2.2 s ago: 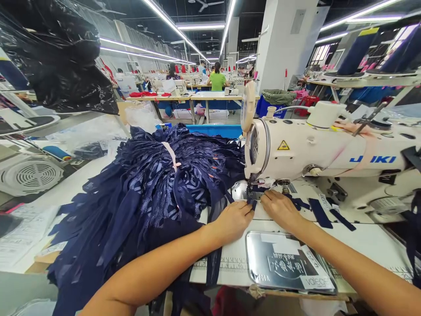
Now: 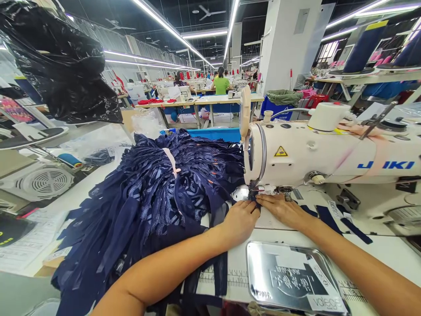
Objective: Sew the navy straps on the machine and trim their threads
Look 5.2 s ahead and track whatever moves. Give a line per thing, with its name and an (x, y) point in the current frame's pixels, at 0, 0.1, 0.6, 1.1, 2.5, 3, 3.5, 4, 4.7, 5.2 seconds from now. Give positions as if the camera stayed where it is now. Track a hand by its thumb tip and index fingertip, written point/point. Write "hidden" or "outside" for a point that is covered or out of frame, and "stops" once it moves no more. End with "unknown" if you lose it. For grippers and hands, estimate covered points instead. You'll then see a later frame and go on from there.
navy strap: (220, 270) (220, 270) (220, 270) (220, 270) (220, 270) (220, 270) (220, 270) (220, 270) (220, 270) (221, 256)
left hand: (255, 216)/(257, 213) (255, 216)/(257, 212) (255, 211)/(257, 206) (240, 208)/(248, 206) (240, 210)/(251, 206) (240, 201)/(249, 198) (240, 197)/(245, 190) (241, 195)/(245, 191) (243, 192)/(246, 190) (227, 239)/(223, 240)
right hand: (270, 204)/(255, 202) (271, 204)/(255, 201) (270, 201)/(255, 198) (262, 207)/(256, 203) (260, 209)/(254, 204) (261, 192)/(251, 192) (267, 194)/(255, 196) (261, 197)/(258, 199) (260, 197)/(258, 200) unknown

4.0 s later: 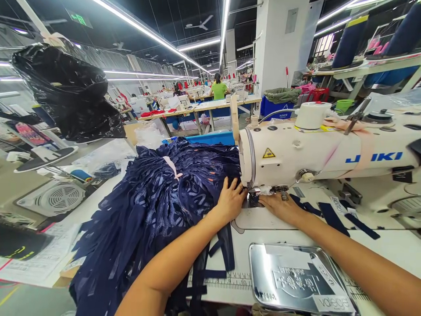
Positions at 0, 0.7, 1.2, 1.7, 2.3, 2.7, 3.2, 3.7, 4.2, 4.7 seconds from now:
navy strap: (226, 247) (226, 247) (219, 261) (231, 268) (247, 255) (257, 205) (250, 210) (251, 207) stops
left hand: (241, 198)/(246, 193) (243, 195)/(247, 192) (230, 243)/(226, 243) (237, 250)/(233, 252) (250, 250)/(245, 247) (258, 220)/(254, 221) (251, 233)/(254, 225) (251, 228)/(255, 224) (250, 226)/(256, 222) (250, 224)/(255, 220)

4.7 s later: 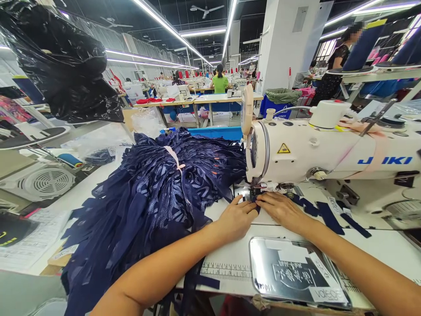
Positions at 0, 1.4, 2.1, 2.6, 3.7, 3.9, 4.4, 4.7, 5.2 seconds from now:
left hand: (251, 219)/(256, 215) (257, 210)/(259, 206) (244, 209)/(256, 203) (246, 209)/(253, 203) (243, 198)/(240, 197) (243, 197)/(245, 189) (244, 194)/(246, 190) (245, 192)/(246, 191) (246, 204)/(248, 199)
right hand: (266, 206)/(256, 203) (268, 199)/(256, 194) (265, 203)/(256, 203) (265, 205)/(256, 203) (261, 188)/(254, 191) (265, 193)/(259, 197) (262, 195)/(258, 195) stops

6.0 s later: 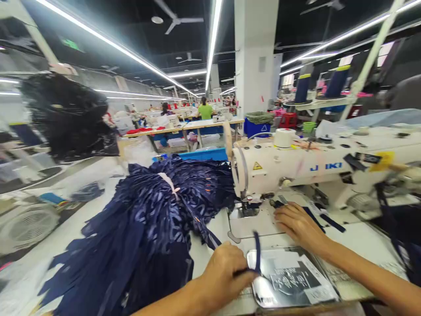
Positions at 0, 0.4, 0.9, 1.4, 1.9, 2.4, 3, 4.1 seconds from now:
navy strap: (247, 268) (250, 205) (253, 203) (248, 215) (246, 215) (246, 215) (249, 212) (249, 208)
left hand: (254, 269)/(236, 282) (247, 215)/(246, 225) unknown
right hand: (278, 221)/(274, 222) (271, 203)/(272, 205) (264, 208)/(255, 207) (260, 215)/(258, 217) (253, 215)/(255, 220) (256, 218)/(252, 222) (263, 215)/(251, 214) (258, 214)/(251, 212)

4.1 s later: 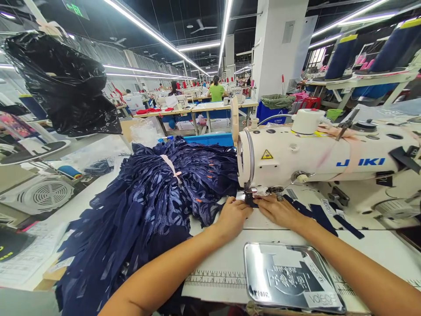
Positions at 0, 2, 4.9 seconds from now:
left hand: (244, 214)/(252, 212) (238, 204)/(238, 200) unknown

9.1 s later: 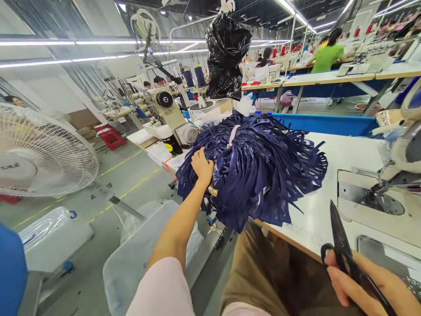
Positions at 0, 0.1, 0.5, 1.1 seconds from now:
tied bundle of navy straps: (249, 165) (249, 165) (258, 162) (275, 165)
black scissors: (345, 256) (343, 275) (339, 288) (332, 308)
left hand: (207, 161)/(203, 148) (209, 166)/(203, 150) (289, 202)/(280, 191) (256, 215)/(257, 209)
right hand: (319, 266)/(322, 271) (320, 291)/(321, 289) unknown

